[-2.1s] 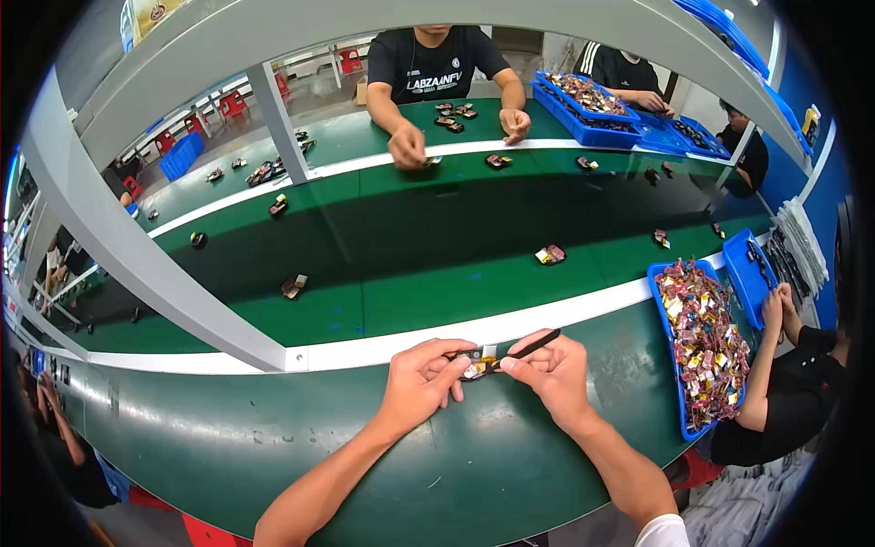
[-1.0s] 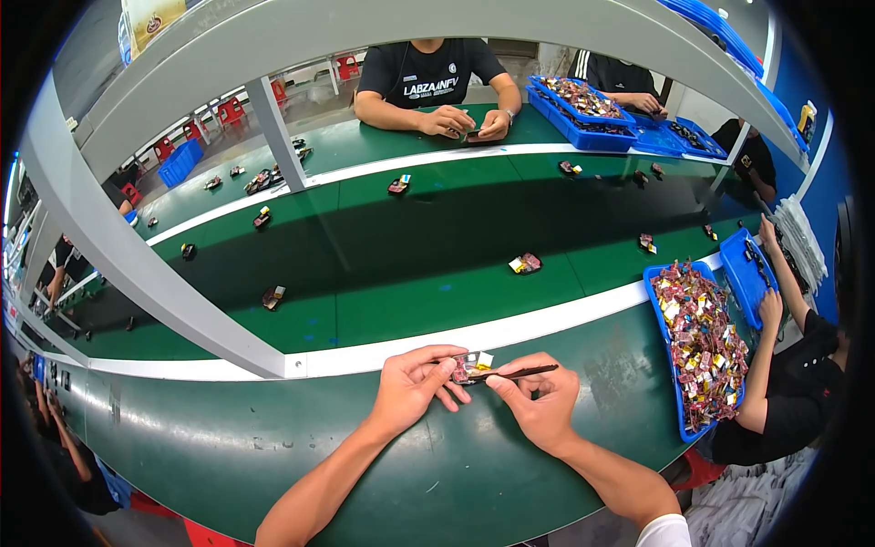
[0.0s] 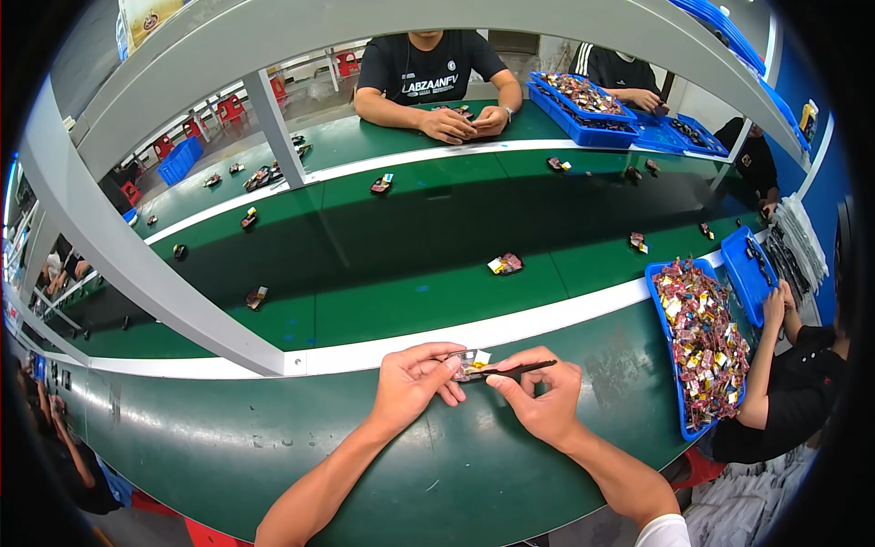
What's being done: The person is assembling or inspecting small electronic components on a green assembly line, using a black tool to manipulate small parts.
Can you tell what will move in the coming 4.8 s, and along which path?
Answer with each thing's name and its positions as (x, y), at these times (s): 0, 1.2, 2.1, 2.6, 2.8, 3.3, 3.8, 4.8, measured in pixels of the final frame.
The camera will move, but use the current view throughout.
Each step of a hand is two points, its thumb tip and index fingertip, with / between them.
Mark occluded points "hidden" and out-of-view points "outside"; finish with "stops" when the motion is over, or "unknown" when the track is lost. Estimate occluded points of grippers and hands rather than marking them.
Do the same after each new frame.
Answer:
black tweezers: (517, 369) (540, 386) (570, 369) (576, 359) (578, 361) (575, 358) (599, 329) (601, 326)
small black electronic module: (469, 365) (534, 353) (583, 335) (517, 280) (476, 249) stops
small black electronic module: (506, 264) (506, 264) (506, 264) (506, 264) (507, 262) (477, 278) (537, 344) (563, 338)
left hand: (455, 361)/(466, 349) (491, 362)/(494, 344) (517, 352)/(517, 339) (444, 247)/(445, 237) (501, 258)/(512, 250) (465, 268)/(461, 263) (522, 337)/(518, 336) (549, 338)/(545, 330)
right hand: (495, 373)/(506, 366) (520, 381)/(522, 382) (554, 366)/(559, 366) (561, 355)/(572, 353) (561, 359)/(571, 355) (560, 357)/(568, 353) (580, 340)/(587, 328) (586, 338)/(589, 328)

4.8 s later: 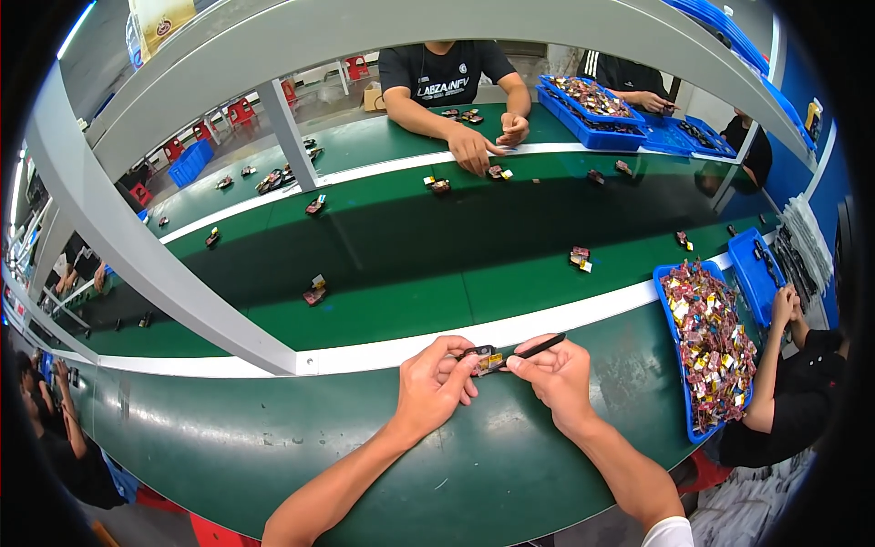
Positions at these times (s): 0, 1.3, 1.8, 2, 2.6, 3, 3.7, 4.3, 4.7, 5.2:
black tweezers: (533, 350) (538, 358) (536, 364) (538, 361) (539, 362) (542, 358) (534, 376) (531, 381) (537, 370) (531, 376)
small black electronic module: (484, 361) (489, 359) (489, 361) (490, 362) (492, 361) (495, 363) (500, 361) (493, 357) (397, 281) (367, 293)
small black electronic module: (580, 258) (580, 258) (580, 258) (580, 258) (580, 258) (580, 258) (580, 258) (580, 258) (580, 258) (495, 276)
left hand: (473, 359)/(472, 350) (473, 350)/(484, 342) (475, 351)/(487, 344) (476, 351)/(488, 345) (479, 350)/(492, 344) (483, 352)/(494, 344) (492, 358)/(499, 343) (489, 352)/(490, 339) (399, 260)/(390, 256) (483, 275)/(485, 267)
right hand: (513, 362)/(520, 351) (515, 364)/(524, 357) (512, 369)/(521, 362) (514, 367)/(523, 361) (516, 367)/(524, 361) (519, 366)/(527, 358) (517, 378)/(526, 374) (515, 375)/(517, 377) (520, 367)/(529, 365) (513, 371)/(521, 368)

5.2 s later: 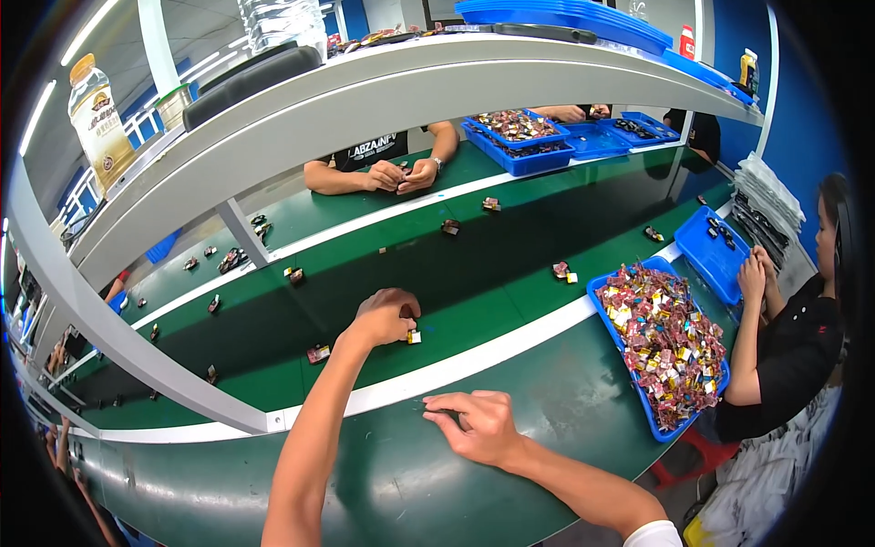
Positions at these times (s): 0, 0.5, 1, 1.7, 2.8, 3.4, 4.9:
black tweezers: (450, 413) (446, 395) (469, 391) (475, 385) (480, 388) stops
small black electronic module: (409, 328) (368, 378) (394, 408) (412, 402) (418, 401) (420, 399) (430, 398)
left hand: (410, 326)/(411, 318) (379, 362)/(382, 365) (418, 401)/(422, 395) (430, 402)/(431, 393) (430, 399)/(437, 389) stops
right hand: (434, 411)/(437, 408) (435, 407)/(441, 395) (456, 400)/(461, 391) (460, 396)/(467, 387) (463, 400)/(472, 388) stops

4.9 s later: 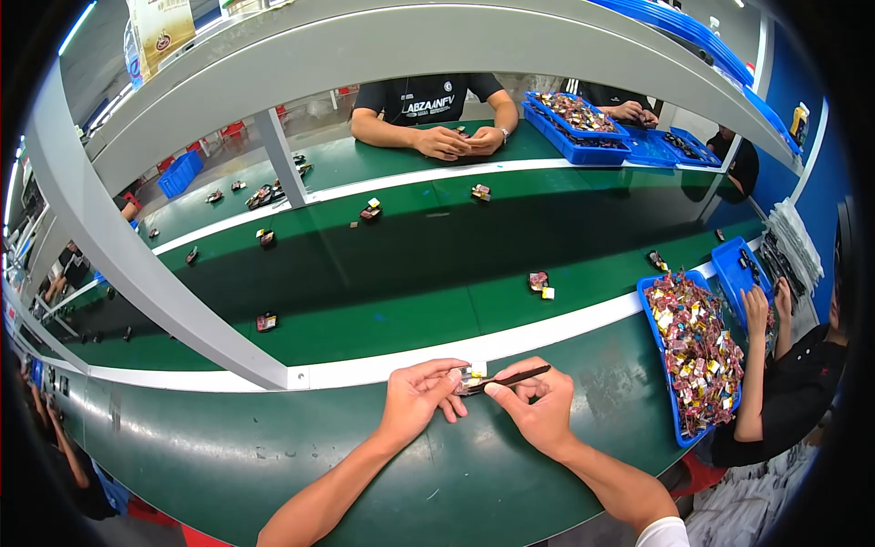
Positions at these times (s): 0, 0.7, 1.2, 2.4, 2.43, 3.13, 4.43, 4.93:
black tweezers: (511, 379) (512, 386) (505, 403) (496, 387) (495, 386) (491, 385) (510, 377) (511, 372)
small black electronic module: (469, 379) (475, 376) (473, 374) (346, 294) (343, 295) (309, 310) stops
small black electronic module: (540, 284) (540, 284) (540, 284) (540, 284) (540, 284) (502, 306) (443, 386) (450, 385)
left hand: (458, 373)/(468, 365) (465, 376)/(473, 363) (468, 379)/(472, 364) (350, 294)/(345, 289) (345, 293)/(339, 289) (465, 292)/(456, 288) (450, 380)/(453, 369) (451, 380)/(454, 369)
right hand: (492, 386)/(501, 378) (494, 390)/(501, 386) (491, 397)/(492, 400) (481, 387)/(485, 378) (481, 386)/(484, 378) (478, 385)/(482, 378) (491, 387)/(498, 378) (492, 383)/(497, 374)

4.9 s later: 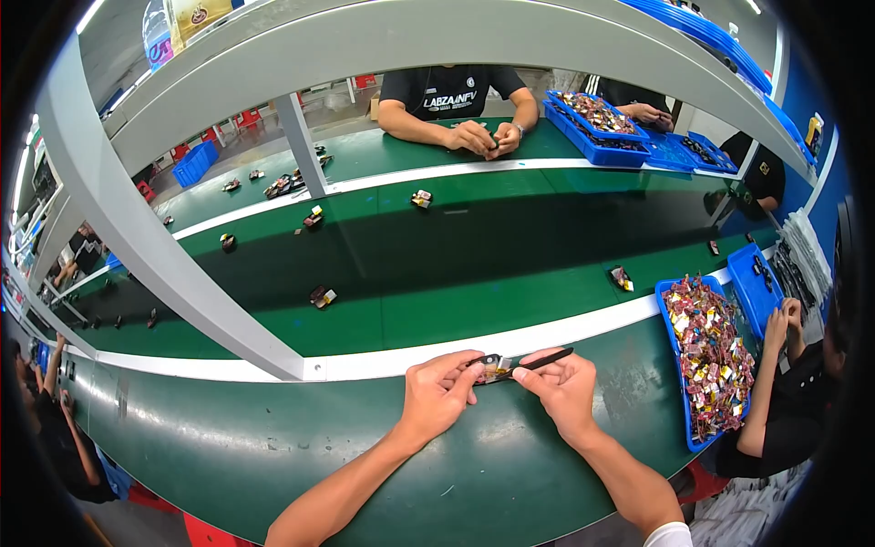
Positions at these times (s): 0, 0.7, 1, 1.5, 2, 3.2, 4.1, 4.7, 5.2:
black tweezers: (539, 361) (539, 358) (539, 359) (537, 359) (535, 359) (523, 361) (490, 382) (479, 381) (469, 385)
small black electronic module: (494, 368) (493, 368) (495, 369) (492, 369) (494, 368) (473, 371) (441, 373) (431, 374) (426, 378)
left hand: (480, 368)/(482, 356) (477, 369)/(480, 355) (476, 370)/(479, 356) (474, 370)/(477, 355) (471, 372)/(476, 359) (461, 365)/(467, 356) (435, 365)/(447, 357) (425, 365)/(437, 358) (420, 368)/(432, 361)
right hand: (520, 371)/(525, 363) (520, 369)/(522, 362) (520, 368)/(522, 363) (517, 370)/(519, 363) (514, 368)/(517, 362) (499, 374)/(505, 364) (471, 385)/(478, 380) (458, 384)/(466, 377) (451, 389)/(459, 390)

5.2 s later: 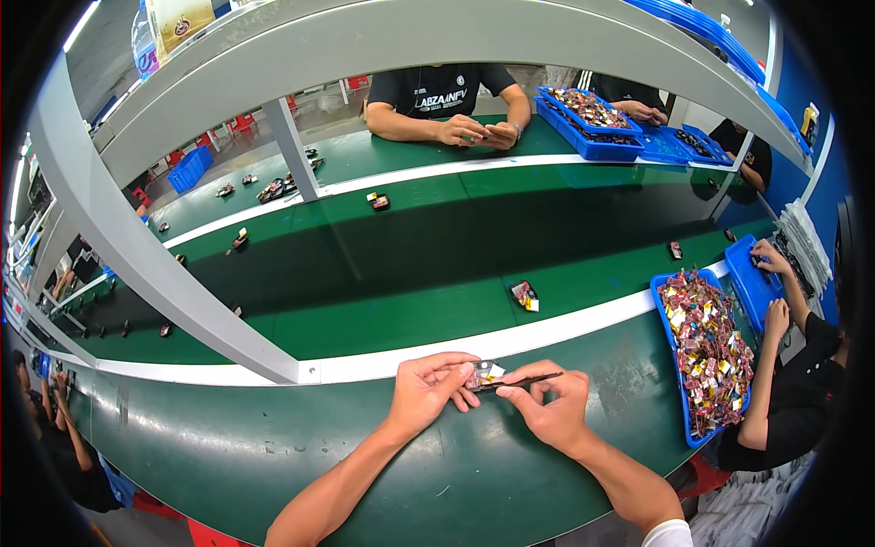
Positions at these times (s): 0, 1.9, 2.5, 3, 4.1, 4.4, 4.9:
black tweezers: (524, 380) (519, 374) (510, 381) (522, 361) stops
small black electronic module: (483, 376) (404, 295) (318, 304) stops
small black electronic module: (524, 295) (524, 295) (491, 310) (501, 372) (475, 374) stops
left hand: (468, 366)/(479, 359) (397, 289)/(396, 290) (456, 300)/(447, 294) (458, 348)/(457, 349) (464, 362)/(463, 358) stops
right hand: (505, 386)/(513, 386) (500, 376)/(506, 371) (494, 380)/(501, 379) (501, 370)/(506, 360) stops

